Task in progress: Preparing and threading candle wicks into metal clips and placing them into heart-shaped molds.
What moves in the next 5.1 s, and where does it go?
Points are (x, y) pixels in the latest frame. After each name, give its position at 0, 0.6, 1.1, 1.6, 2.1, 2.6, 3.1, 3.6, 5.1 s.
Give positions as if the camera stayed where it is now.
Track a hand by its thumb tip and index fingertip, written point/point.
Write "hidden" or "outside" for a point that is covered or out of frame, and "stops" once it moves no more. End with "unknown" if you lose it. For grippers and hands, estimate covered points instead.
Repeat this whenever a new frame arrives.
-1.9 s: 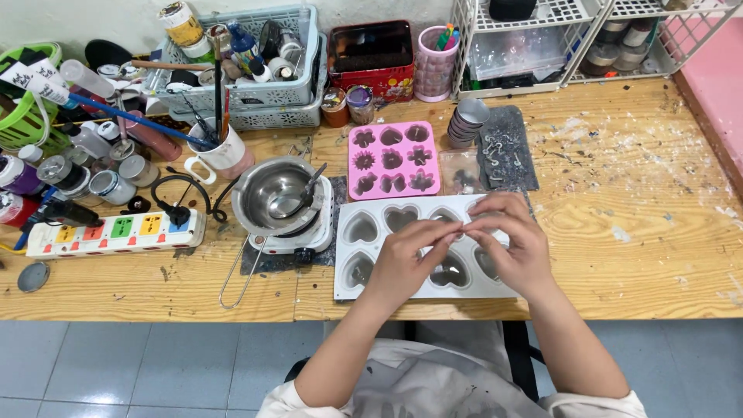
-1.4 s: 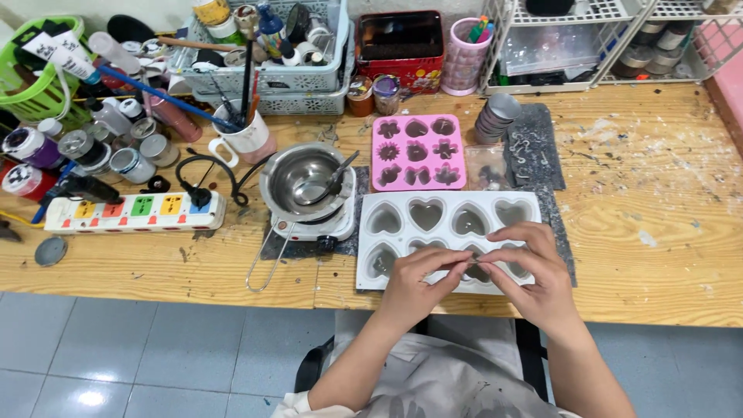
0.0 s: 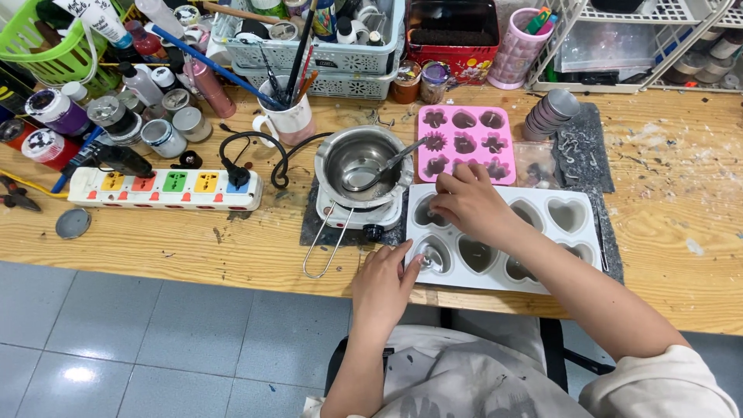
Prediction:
short wick with metal clip: hidden hidden hidden hidden hidden hidden (580, 131) (584, 230) (556, 217)
left hand: (421, 260)/(410, 244) (421, 260)/(410, 244) (421, 259)/(410, 243) (431, 251)/(427, 233) (546, 210)/(541, 189) (537, 174)/(535, 172) (600, 161)/(595, 129) (608, 238)/(615, 224) (548, 249)/(545, 228)
right hand: (438, 213)/(437, 208) (434, 213)/(435, 208) (436, 213)/(435, 209) (468, 211)/(465, 201) (582, 151)/(586, 139) (553, 136)/(556, 133) (605, 135)/(606, 130) (612, 241)/(616, 233) (583, 225)/(582, 220)

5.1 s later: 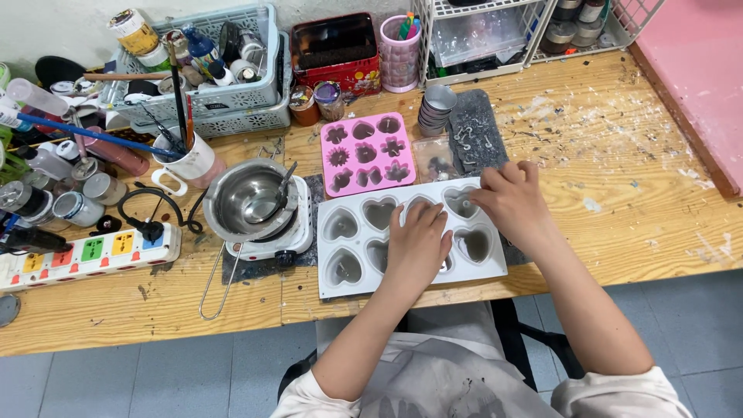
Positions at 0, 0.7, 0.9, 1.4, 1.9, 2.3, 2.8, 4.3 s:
left hand: (449, 235)/(443, 215) (450, 232)/(442, 212) (450, 232)/(442, 210) (451, 231)/(442, 210) (451, 224)/(443, 206) (456, 195)/(451, 182) (451, 162)/(455, 158) (451, 165)/(445, 161)
right hand: (475, 205)/(474, 200) (472, 201)/(465, 198) (469, 203)/(462, 199) (466, 201)/(462, 198) (489, 149)/(492, 145) (469, 136)/(470, 125) (468, 134)/(466, 127) (456, 140)/(454, 131)

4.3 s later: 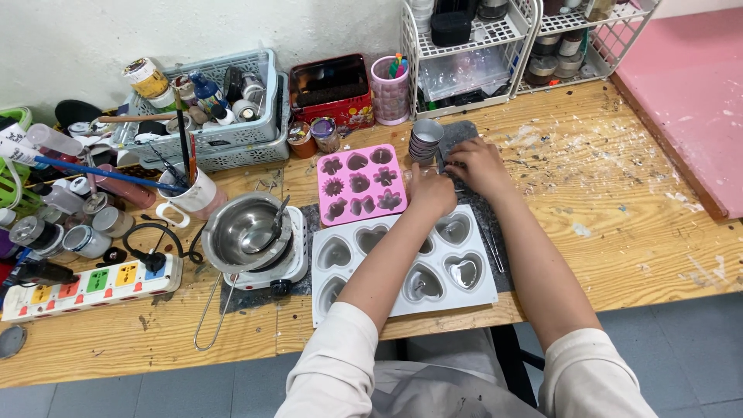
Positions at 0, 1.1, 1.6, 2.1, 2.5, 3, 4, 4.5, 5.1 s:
dark gray sheet: (460, 135) (467, 126) (455, 138) (463, 159) stops
short wick with metal clip: hidden hidden hidden hidden (481, 138) (480, 187) (442, 339) (436, 315) (429, 286)
left hand: (446, 194)/(442, 190) (456, 178)/(452, 167) (456, 173)/(455, 162) (451, 174)/(447, 172) (451, 173)/(448, 170) (477, 206)/(469, 163) (426, 339)/(420, 352) (391, 280)/(397, 301) (426, 289)/(425, 273)
right hand: (450, 170)/(448, 162) (471, 131)/(472, 132) (461, 150)/(464, 148) (460, 153)/(460, 153) (489, 125)/(487, 125) (486, 196)/(488, 183) (464, 330)/(469, 333) (493, 174)/(509, 184) (429, 306)/(438, 282)

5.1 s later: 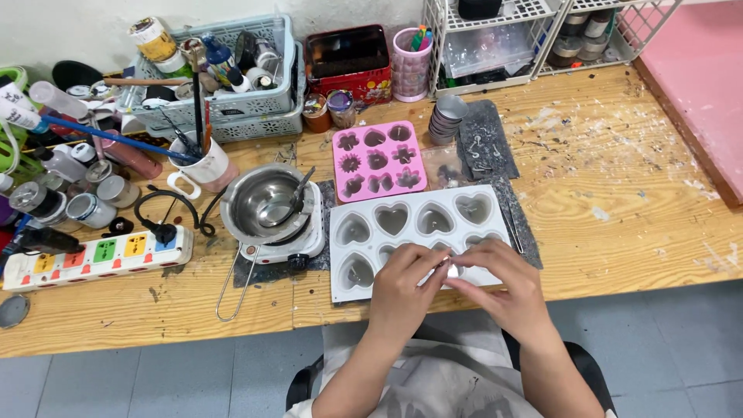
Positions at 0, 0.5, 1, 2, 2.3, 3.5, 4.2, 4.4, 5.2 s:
short wick with metal clip: (449, 262) (461, 268) (463, 279) (487, 276) (502, 248) (481, 250) stops
left hand: (446, 266)/(446, 249) (450, 280)/(459, 263) (453, 288)/(458, 271) (472, 289)/(472, 269) (466, 283)/(467, 268) (472, 295)/(477, 282) (467, 298)/(468, 282) (432, 293)/(431, 278) (422, 285)/(421, 267)
right hand: (449, 283)/(460, 259) (470, 276)/(472, 267) (474, 289)/(469, 274) (500, 281)/(499, 270) (510, 255)/(512, 246) (488, 258)/(484, 247) (501, 254)/(499, 244) (512, 258)/(509, 245) (500, 267)/(488, 249)

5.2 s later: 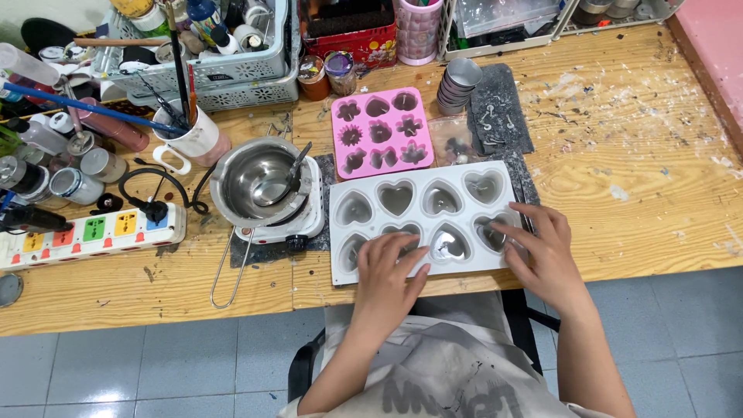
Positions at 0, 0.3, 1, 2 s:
left hand: (425, 268)/(424, 249) (431, 268)/(429, 247) (434, 266)/(428, 238) (459, 222)/(448, 199)
right hand: (508, 249)/(495, 230) (509, 251)/(498, 240) (505, 205)/(496, 189) (505, 148)/(506, 141)

